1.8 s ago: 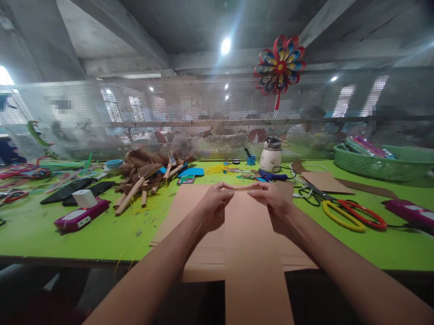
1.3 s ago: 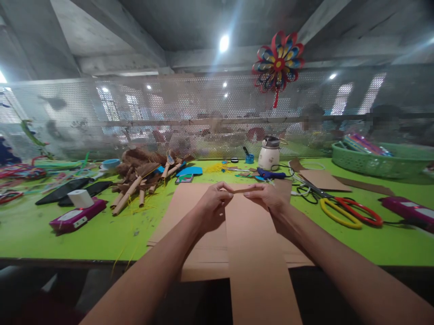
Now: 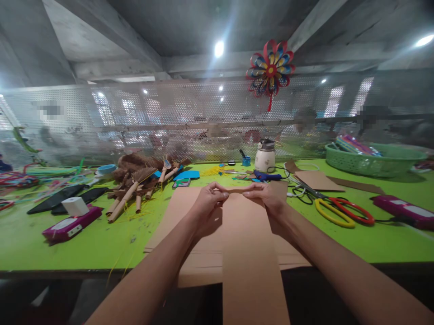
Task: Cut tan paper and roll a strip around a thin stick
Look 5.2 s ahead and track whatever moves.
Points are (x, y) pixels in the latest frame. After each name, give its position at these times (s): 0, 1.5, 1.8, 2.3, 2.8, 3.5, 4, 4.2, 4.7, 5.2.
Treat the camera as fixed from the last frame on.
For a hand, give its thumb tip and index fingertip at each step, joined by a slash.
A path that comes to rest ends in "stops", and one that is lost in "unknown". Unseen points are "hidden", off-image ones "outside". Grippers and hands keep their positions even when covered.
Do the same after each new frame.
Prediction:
long tan paper strip: (250, 256) (248, 260) (246, 259) (249, 258) (250, 251) (251, 248) (240, 245) (243, 246) (246, 248) (245, 255)
left hand: (231, 196)/(225, 193) (232, 201)/(231, 198) (230, 200)/(232, 195) (234, 200)/(225, 209) (233, 201)/(223, 211) (234, 199)/(238, 198) (232, 194)/(235, 192) (232, 195)/(236, 193) (232, 201)/(237, 196) (233, 201)/(235, 210)
right hand: (245, 197)/(245, 192) (243, 201)/(240, 196) (244, 200)/(240, 195) (238, 204)/(237, 201) (247, 190)/(244, 197) (241, 193)/(241, 198) (244, 192)/(242, 194) (241, 198)/(238, 190) (242, 199)/(241, 194) (235, 204)/(233, 202)

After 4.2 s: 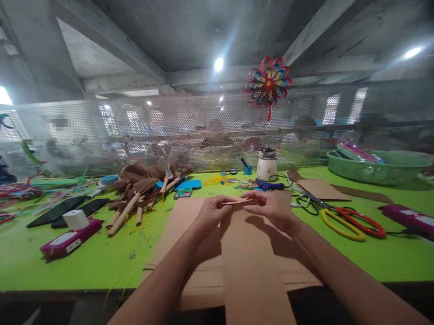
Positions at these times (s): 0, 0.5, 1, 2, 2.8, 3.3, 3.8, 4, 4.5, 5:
long tan paper strip: (250, 262) (252, 265) (252, 273) (272, 271) (273, 268) (274, 270) (276, 272) (277, 273) (275, 274) (272, 269)
left hand: (236, 207)/(240, 204) (236, 213)/(242, 207) (238, 213)/(239, 222) (242, 214)/(231, 226) (245, 212)/(234, 228) (244, 214)/(235, 228) (245, 213)/(234, 226) (246, 213)/(237, 227) (245, 214)/(235, 227) (243, 213)/(232, 225)
right hand: (246, 210)/(242, 201) (246, 211)/(245, 206) (239, 216)/(238, 214) (239, 215)/(240, 213) (247, 203)/(251, 213) (243, 208)/(250, 215) (243, 211)/(252, 213) (245, 211)/(254, 212) (248, 201)/(260, 213) (246, 208)/(255, 215)

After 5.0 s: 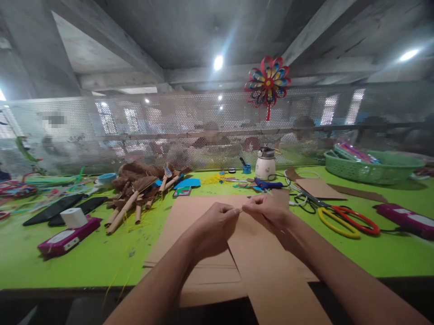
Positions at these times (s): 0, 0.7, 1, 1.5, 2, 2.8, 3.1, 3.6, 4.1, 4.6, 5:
long tan paper strip: (270, 266) (249, 260) (250, 265) (246, 263) (250, 268) (244, 264) (237, 265) (231, 265) (229, 266) (225, 267) (226, 269)
left hand: (243, 211)/(231, 223) (237, 212)/(241, 215) (241, 216)/(242, 222) (238, 214)/(234, 220) (242, 219)/(240, 227) (236, 210)/(228, 218) (232, 208)/(225, 216) (236, 204)/(234, 213) (238, 208)/(234, 218) (238, 209)/(236, 219) (240, 212)/(237, 220)
right hand: (245, 206)/(254, 213) (251, 206)/(254, 212) (247, 210)/(260, 219) (245, 213)/(258, 220) (244, 214)/(255, 224) (239, 214)/(231, 210) (239, 213)/(228, 207) (237, 212)/(229, 208) (243, 207)/(256, 220) (240, 214)/(249, 222) (239, 217)/(248, 224)

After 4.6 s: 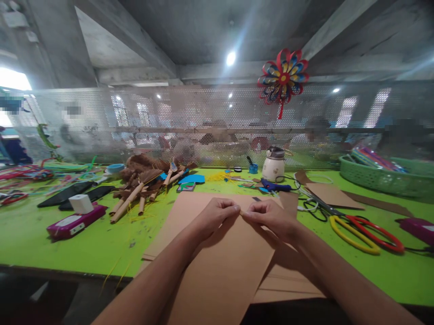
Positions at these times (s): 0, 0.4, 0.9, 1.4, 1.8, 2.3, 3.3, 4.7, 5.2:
left hand: (242, 209)/(239, 219) (243, 213)/(240, 221) (244, 211)/(232, 220) (243, 208)/(235, 219) (243, 209)/(236, 220) (244, 207)/(233, 216) (247, 212)/(239, 216) (243, 209)/(237, 213) (239, 205)/(233, 208)

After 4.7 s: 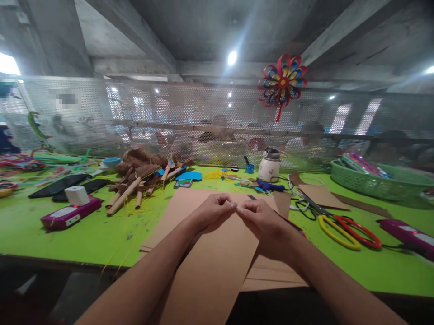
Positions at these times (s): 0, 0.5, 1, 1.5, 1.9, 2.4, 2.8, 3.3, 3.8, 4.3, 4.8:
long tan paper strip: (214, 266) (217, 264) (218, 260) (229, 258) (231, 257) (227, 258) (209, 193) (248, 269) (243, 263) stops
left hand: (239, 205)/(234, 209) (235, 201)/(230, 204) (231, 195)/(223, 201) (224, 195)/(212, 205) (222, 194)/(213, 204) (235, 203)/(235, 211) unknown
right hand: (236, 210)/(246, 220) (239, 207)/(253, 217) (244, 203)/(254, 215) (249, 199)/(253, 206) (254, 194)/(257, 203) (249, 210)/(244, 206) (252, 201)/(249, 203) (238, 213)/(242, 217) (245, 210)/(244, 207) (246, 207)/(247, 201) (247, 209)/(244, 200)

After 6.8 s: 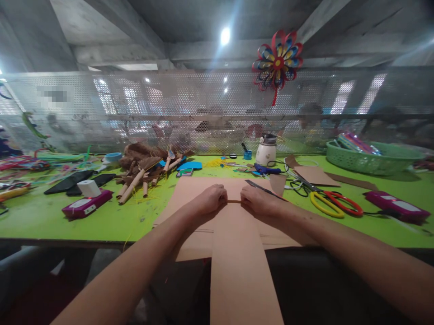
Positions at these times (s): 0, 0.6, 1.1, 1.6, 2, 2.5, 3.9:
long tan paper strip: (239, 260) (241, 261) (237, 244) (239, 236) (241, 235) (248, 236) (241, 234)
left hand: (225, 201)/(226, 204) (222, 205)/(221, 208) (232, 193)/(220, 200) (230, 196)/(226, 202) (231, 198)/(232, 203) (234, 198)/(235, 202) (233, 196)/(228, 205)

